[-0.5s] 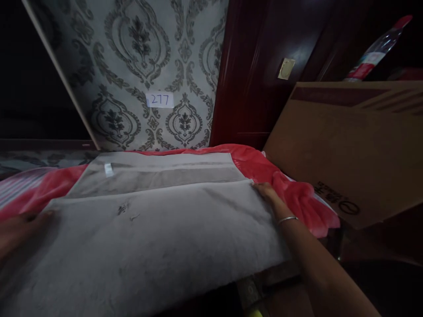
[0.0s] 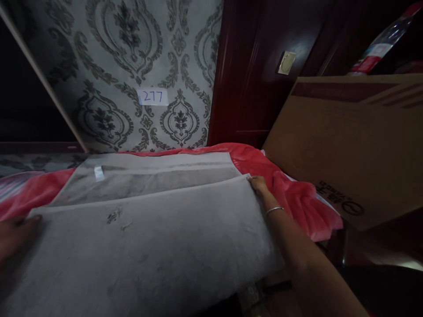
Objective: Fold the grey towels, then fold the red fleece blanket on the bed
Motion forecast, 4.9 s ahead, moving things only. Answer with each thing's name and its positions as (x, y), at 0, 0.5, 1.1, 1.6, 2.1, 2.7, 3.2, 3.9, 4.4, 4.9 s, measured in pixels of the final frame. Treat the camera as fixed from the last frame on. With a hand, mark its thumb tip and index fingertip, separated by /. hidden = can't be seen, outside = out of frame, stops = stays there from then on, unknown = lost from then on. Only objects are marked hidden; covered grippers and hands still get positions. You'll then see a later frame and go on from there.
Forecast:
grey towel: (152, 231) (156, 232) (160, 232) (159, 232) (160, 232) (162, 233) (166, 235) (173, 237) (173, 234) (173, 230)

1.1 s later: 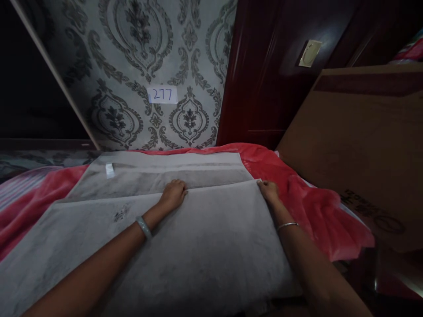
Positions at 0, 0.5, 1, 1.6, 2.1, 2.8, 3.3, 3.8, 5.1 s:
grey towel: (165, 232) (165, 232) (166, 232) (167, 233) (171, 235) (178, 238) (178, 236) (179, 231) (178, 241)
left hand: (185, 192)/(186, 192) (184, 190)/(185, 191) (184, 189)/(185, 191) (182, 190)/(180, 193) (182, 194)/(180, 194) (180, 193)/(179, 192) (145, 203)/(144, 198) (138, 192)/(134, 197) outside

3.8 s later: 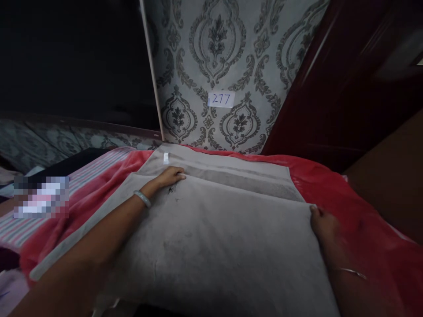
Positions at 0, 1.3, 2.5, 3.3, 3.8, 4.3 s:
grey towel: (211, 225) (214, 233) (213, 231) (215, 226) stops
left hand: (185, 179)/(181, 181) (144, 297)/(166, 279) (152, 209)/(159, 207) (153, 177)/(153, 178) (141, 178)/(141, 173) (135, 178)/(134, 176)

